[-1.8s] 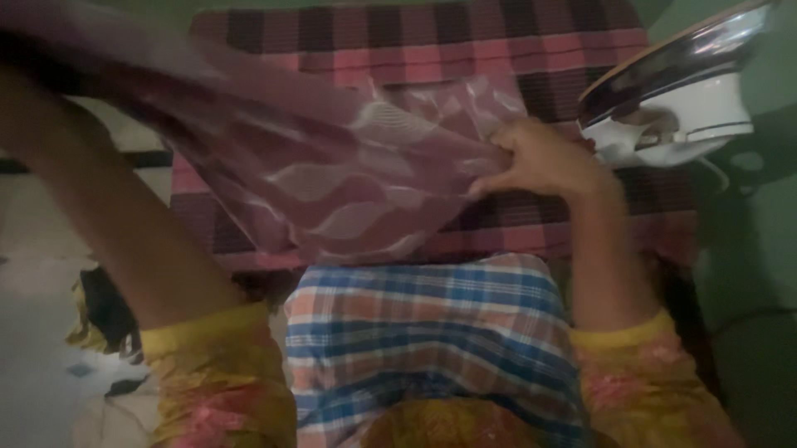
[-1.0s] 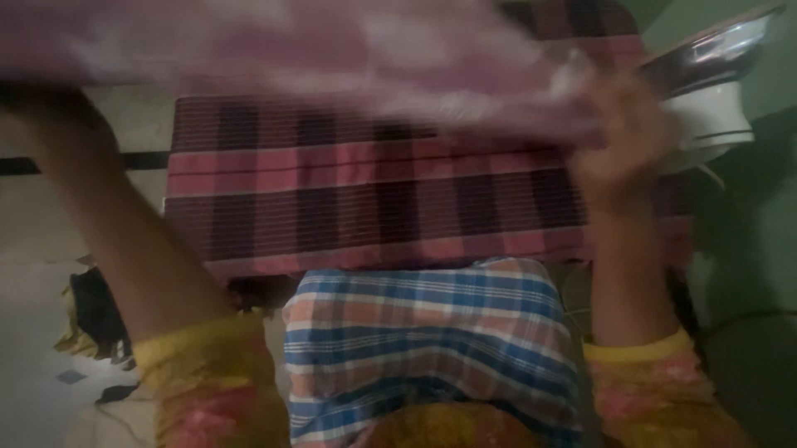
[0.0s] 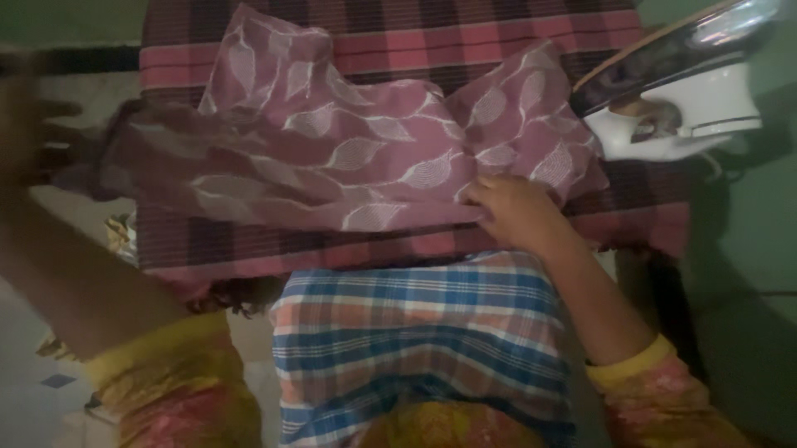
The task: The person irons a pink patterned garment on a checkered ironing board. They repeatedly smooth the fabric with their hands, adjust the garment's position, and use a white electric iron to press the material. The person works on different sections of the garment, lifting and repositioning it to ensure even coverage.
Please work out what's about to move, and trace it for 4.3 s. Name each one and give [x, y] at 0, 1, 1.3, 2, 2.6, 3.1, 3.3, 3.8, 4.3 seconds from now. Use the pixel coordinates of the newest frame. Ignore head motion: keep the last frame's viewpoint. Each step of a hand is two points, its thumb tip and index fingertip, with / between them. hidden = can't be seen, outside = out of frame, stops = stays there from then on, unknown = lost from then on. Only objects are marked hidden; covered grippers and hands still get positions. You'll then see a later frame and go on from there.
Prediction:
pink leaf-patterned garment: [355, 156] [367, 172] [368, 168] [349, 162] [337, 155] [368, 158] [361, 161] [321, 161] [313, 162]
left hand: [130, 141]/[115, 126] [216, 89]/[203, 101] [218, 52]/[205, 30] [466, 249]/[449, 191] [403, 182]/[404, 167] [448, 247]/[445, 216] [475, 171]/[456, 173] [419, 164]/[414, 156] [398, 131]/[407, 140]
right hand: [480, 219]/[466, 200] [492, 231]/[469, 200] [499, 230]/[476, 200] [506, 234]/[508, 192] [543, 186]/[554, 192] [620, 164]/[631, 155] [615, 181]/[622, 167] [480, 184]/[469, 176] [475, 208]/[462, 189]

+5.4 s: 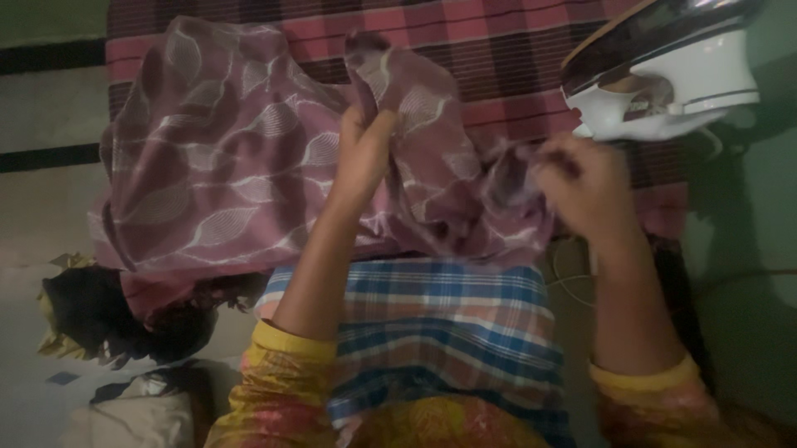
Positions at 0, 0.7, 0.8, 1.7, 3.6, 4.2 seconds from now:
pink leaf-patterned garment: [305, 162] [323, 164] [327, 163] [345, 155] [373, 138] [301, 105]
white electric iron: [663, 75] [663, 75] [663, 75] [663, 75] outside [435, 106]
left hand: [389, 113]/[390, 106] [488, 149]/[495, 111] [483, 152]/[507, 121] [492, 114]/[500, 58] [273, 84]/[236, 71] [229, 143]/[125, 115]
right hand: [543, 169]/[539, 158] [558, 121]/[525, 95] [532, 134]/[544, 95] [692, 126]/[750, 100] outside [448, 100]/[451, 70]

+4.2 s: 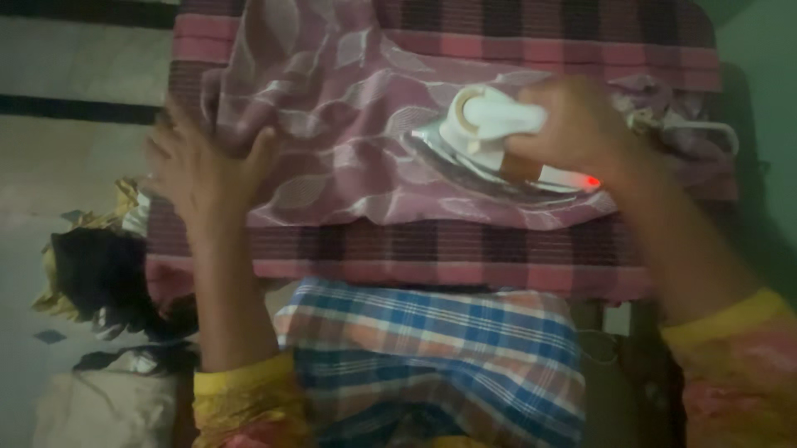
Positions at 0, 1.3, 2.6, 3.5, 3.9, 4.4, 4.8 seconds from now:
pink leaf-patterned garment: [380, 143] [358, 133] stops
white electric iron: [501, 149] [504, 146] [446, 150] [351, 44] [370, 47] [471, 151] [494, 131]
left hand: [268, 143]/[165, 97] [302, 135]/[282, 76] [279, 129]/[273, 123] [340, 182]/[329, 188] [336, 181]/[326, 187] [305, 158]/[287, 145] [313, 148]/[276, 109]
right hand: [510, 142]/[519, 111] [509, 128]/[525, 103] [471, 151]/[462, 124] [348, 23]/outside [362, 28]/[386, 5] [490, 147]/[493, 125] [495, 126]/[502, 94]

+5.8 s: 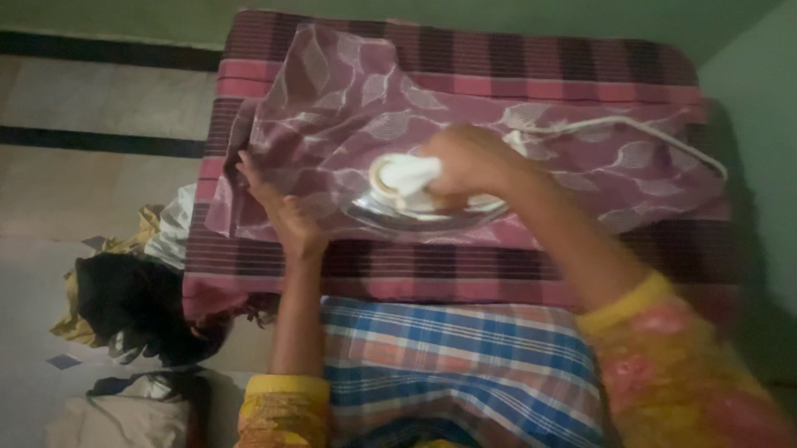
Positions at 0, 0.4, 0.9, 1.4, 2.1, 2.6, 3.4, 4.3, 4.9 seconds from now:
pink leaf-patterned garment: [417, 143] [417, 143] [417, 143] [417, 143] [417, 143] [417, 143] [439, 163] [449, 158] [452, 165]
white electric iron: [421, 197] [497, 170] [503, 165] [508, 144] [532, 64] [618, 20] [634, 67] stops
left hand: [288, 198]/[243, 154] [290, 198]/[246, 153] [352, 186]/[304, 143] [353, 185]/[308, 143] [354, 185]/[309, 141] [350, 184]/[304, 143] [384, 240]/[375, 195] [368, 200]/[363, 192] [333, 223]/[337, 214]
right hand: [444, 191]/[425, 175] [504, 162]/[506, 133] [518, 153]/[512, 117] [511, 127]/[522, 105] [545, 39]/[561, 20] [645, 16]/[661, 4] [685, 148]/[700, 148] [679, 219]/[690, 184] [706, 252]/[711, 207]

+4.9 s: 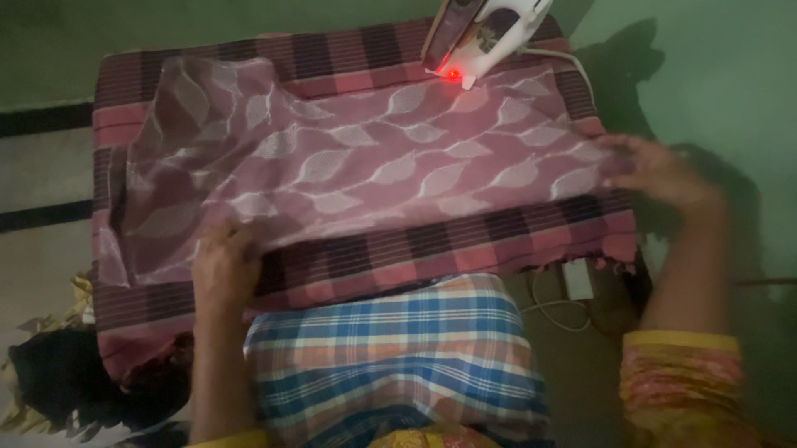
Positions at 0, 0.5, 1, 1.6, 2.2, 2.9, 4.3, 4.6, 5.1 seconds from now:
pink leaf-patterned garment: [349, 164] [343, 173] [336, 176] [337, 172] [345, 175] stops
white electric iron: [482, 35] [482, 35] [482, 35] [482, 35] [482, 35] [479, 43] [525, 131] [535, 107] [559, 192]
left hand: [250, 247]/[252, 238] [247, 273]/[256, 248] [412, 268]/[411, 234] [413, 264]/[413, 234] [412, 256]/[409, 237] [350, 197]/[328, 159] [347, 201]/[322, 165] stops
right hand: [603, 187]/[599, 146] [591, 116]/[607, 80] [550, 88]/[564, 83] [545, 81]/[556, 77] [492, 153]/[511, 122] [504, 45]/[518, 24] [552, 116]/[572, 102] [566, 85]/[584, 72] [586, 191]/[599, 169]

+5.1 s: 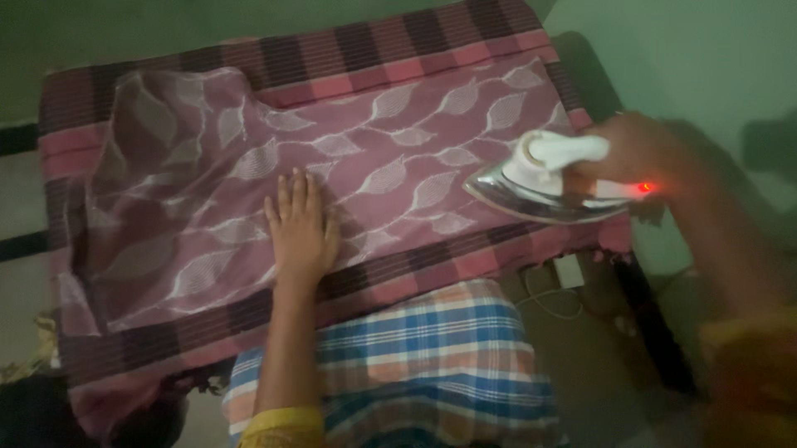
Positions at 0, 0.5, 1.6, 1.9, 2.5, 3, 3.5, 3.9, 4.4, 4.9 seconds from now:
white electric iron: [550, 180] [563, 119] [443, 135] [425, 180] [388, 158] [355, 159] [359, 220] [424, 229] [473, 133] [463, 89]
left hand: [331, 212]/[307, 174] [327, 210]/[306, 175] [185, 197]/[202, 182] [128, 209]/[166, 190] [145, 208]/[176, 188] [130, 206]/[168, 188] [139, 205]/[147, 181] [142, 197]/[146, 179] [193, 191]/[184, 181] [196, 191]/[185, 175]
right hand: [572, 176]/[582, 152] [588, 101]/[608, 89] [460, 115]/[466, 95] [448, 160]/[450, 141] [405, 141]/[412, 125] [376, 139]/[378, 121] [385, 208]/[382, 195] [449, 231]/[445, 197] [497, 120]/[512, 103] [477, 65]/[497, 50]

